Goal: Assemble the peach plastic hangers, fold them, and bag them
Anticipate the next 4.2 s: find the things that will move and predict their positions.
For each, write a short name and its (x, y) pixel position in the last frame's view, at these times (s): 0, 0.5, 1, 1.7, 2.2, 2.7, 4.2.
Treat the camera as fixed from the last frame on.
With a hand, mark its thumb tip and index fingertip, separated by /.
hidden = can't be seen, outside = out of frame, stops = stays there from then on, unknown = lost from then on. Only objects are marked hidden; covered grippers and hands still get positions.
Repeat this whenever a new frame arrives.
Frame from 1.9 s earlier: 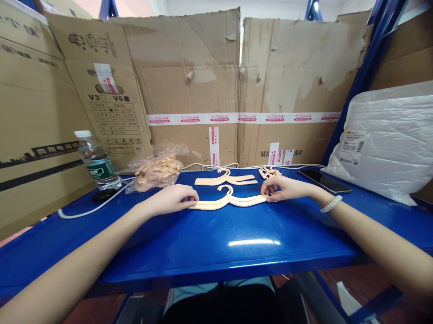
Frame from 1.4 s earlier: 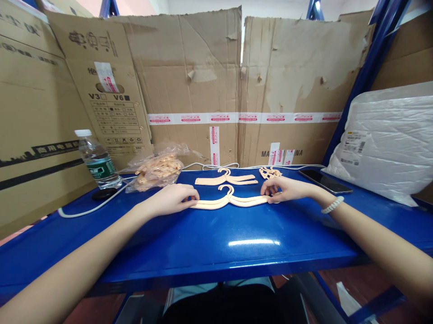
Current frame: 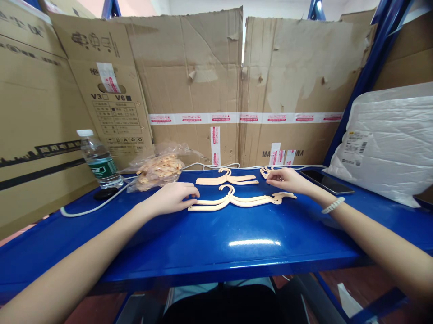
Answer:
small peach plastic hook piece: hidden hidden (270, 174) (267, 177) (263, 179) (263, 177) (270, 167)
left hand: (197, 199)/(198, 200) (198, 190)/(203, 181) (199, 188)/(206, 177) (197, 190)/(206, 182) (200, 191)/(203, 191) (197, 188)/(195, 188) (201, 185)/(191, 186)
right hand: (267, 182)/(269, 185) (268, 180)/(268, 183) (274, 174)/(272, 175) (270, 182)/(265, 184) (265, 189)/(263, 189) (264, 182)/(259, 182) (265, 178)/(267, 176)

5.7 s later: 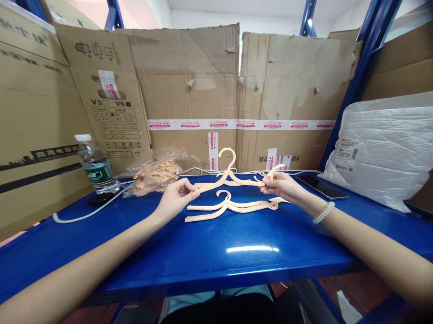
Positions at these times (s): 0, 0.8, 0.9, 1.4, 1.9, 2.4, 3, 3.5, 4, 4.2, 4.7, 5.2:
peach plastic hanger: (226, 176) (227, 196) (227, 204) (228, 207) (226, 204) (223, 200) stops
small peach plastic hook piece: (272, 173) (276, 181) (276, 192) (276, 203) (272, 201) (269, 198) hidden hidden hidden hidden hidden (269, 197)
left hand: (201, 192)/(193, 193) (189, 209)/(191, 211) (189, 216)/(192, 217) (195, 222)/(192, 226) (189, 208)/(187, 215) (192, 205)/(189, 207) (204, 210)/(212, 203) (203, 210)/(209, 206) (200, 209)/(209, 205) (200, 210)/(209, 205) (198, 211)/(204, 206) (194, 209)/(194, 211)
right hand: (259, 181)/(265, 181) (278, 178)/(274, 177) (280, 189)/(275, 187) (281, 207)/(280, 204) (274, 204)/(276, 201) (270, 199)/(270, 195) (249, 209)/(242, 201) (250, 206)/(244, 199) (251, 205)/(247, 199) (252, 206)/(246, 199) (251, 199)/(247, 194) (268, 194)/(265, 192)

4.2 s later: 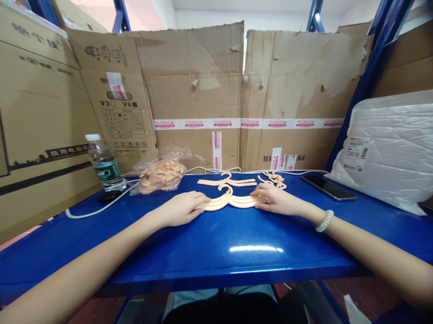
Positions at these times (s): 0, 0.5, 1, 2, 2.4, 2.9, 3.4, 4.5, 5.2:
left hand: (204, 208)/(212, 203) (202, 209)/(208, 204) (198, 208)/(198, 209) (196, 206)/(196, 207) (196, 207)/(193, 208) (189, 201)/(193, 204) (188, 200)/(192, 203) (200, 187)/(211, 182) (208, 188)/(212, 183)
right hand: (256, 205)/(250, 198) (255, 199)/(251, 194) (272, 194)/(269, 191) (274, 203)/(280, 202) (273, 193)/(278, 194) (274, 187)/(282, 191) (276, 185)/(282, 188) (273, 183)/(269, 182) (272, 183)/(271, 183)

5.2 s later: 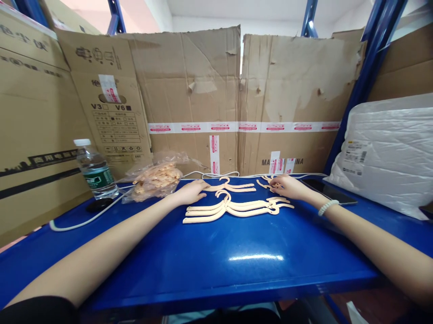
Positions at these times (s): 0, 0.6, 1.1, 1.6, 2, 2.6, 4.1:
peach plastic hanger: (225, 187) (225, 187) (219, 173) (224, 194) (224, 200) (226, 204) (223, 193)
small peach plastic hook piece: (266, 184) (262, 186) (262, 184) (272, 180) (273, 184) (270, 190) (274, 181)
left hand: (205, 194)/(210, 188) (205, 191)/(211, 190) (201, 184)/(207, 183) (202, 211)/(207, 210) (201, 212)/(206, 211) (199, 212)/(205, 213) (204, 213)/(208, 210)
right hand: (272, 187)/(270, 187) (270, 190)/(266, 187) (270, 187)/(270, 189) (260, 197)/(262, 192) (265, 201)/(267, 198) (265, 207)/(266, 206) (258, 195)/(265, 192)

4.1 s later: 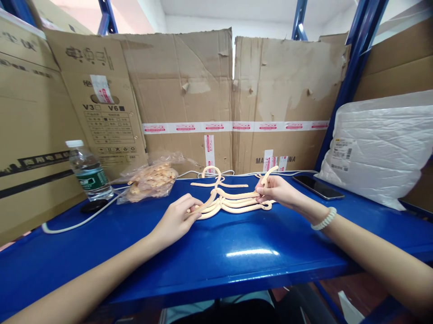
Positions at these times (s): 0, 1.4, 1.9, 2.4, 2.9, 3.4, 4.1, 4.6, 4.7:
peach plastic hanger: (216, 190) (223, 208) stops
small peach plastic hook piece: (266, 178) (272, 202) (271, 204) (270, 205) (271, 204) hidden hidden hidden hidden
left hand: (199, 210)/(203, 208) (196, 221)/(197, 223) (194, 215)/(196, 221) (192, 216)/(194, 218) (193, 217)/(195, 217) (199, 222)/(204, 206) (198, 216)/(206, 205) (193, 216)/(200, 208) (193, 216)/(199, 207)
right hand: (251, 192)/(258, 189) (276, 203)/(274, 203) (275, 207)/(274, 205) (274, 208)/(274, 205) (268, 201)/(270, 200) (262, 212)/(253, 196) (260, 215)/(250, 201) stops

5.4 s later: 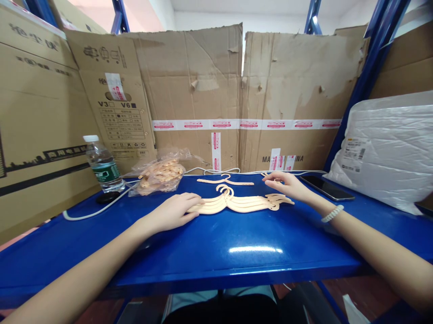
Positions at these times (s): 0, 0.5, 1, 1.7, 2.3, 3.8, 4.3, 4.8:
left hand: (199, 211)/(206, 205) (193, 213)/(197, 209) (195, 211)/(195, 209) (195, 202)/(197, 199) (194, 201)/(196, 199) (193, 202)/(200, 198) (193, 201)/(199, 199) (209, 186)/(213, 179)
right hand: (265, 182)/(263, 183) (267, 178)/(267, 182) (268, 177)/(269, 182) (268, 177)/(269, 181) (268, 177)/(269, 181) (268, 180)/(267, 183) (268, 184)/(265, 185) (251, 186)/(246, 181)

